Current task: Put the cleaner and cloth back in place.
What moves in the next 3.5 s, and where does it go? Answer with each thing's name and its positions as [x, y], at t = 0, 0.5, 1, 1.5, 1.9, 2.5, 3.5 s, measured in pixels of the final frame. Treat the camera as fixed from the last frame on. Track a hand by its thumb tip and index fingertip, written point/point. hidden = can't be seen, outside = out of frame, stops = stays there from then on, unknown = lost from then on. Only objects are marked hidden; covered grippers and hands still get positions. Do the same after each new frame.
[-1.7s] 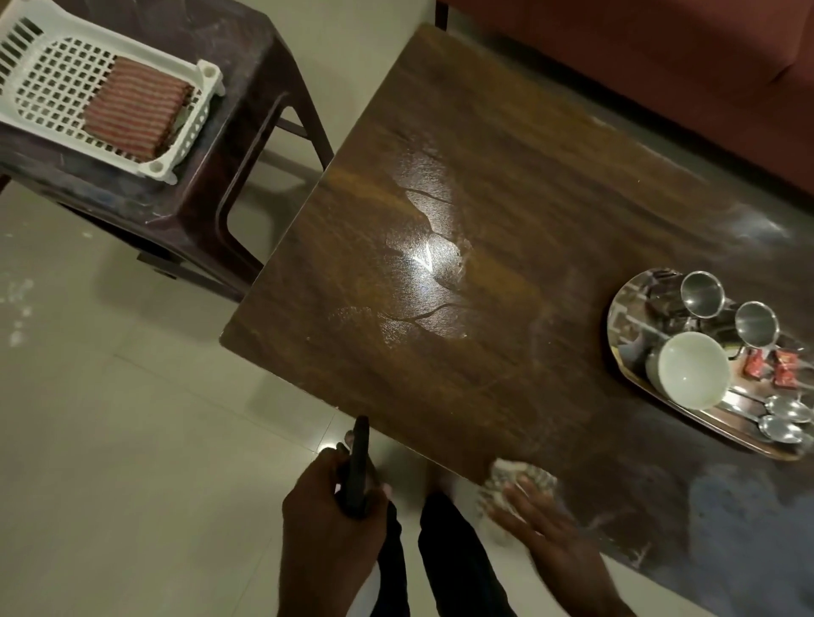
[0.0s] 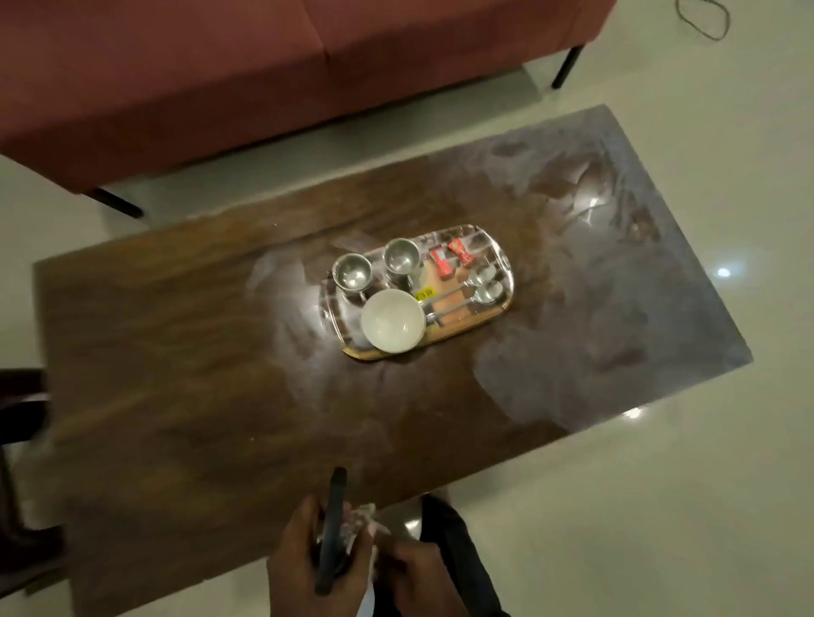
green and white checkered cloth: [364, 525] [338, 508] outside outside outside outside outside
right hand: [393, 544]/[363, 545] [348, 493]/[319, 471] outside outside outside outside outside

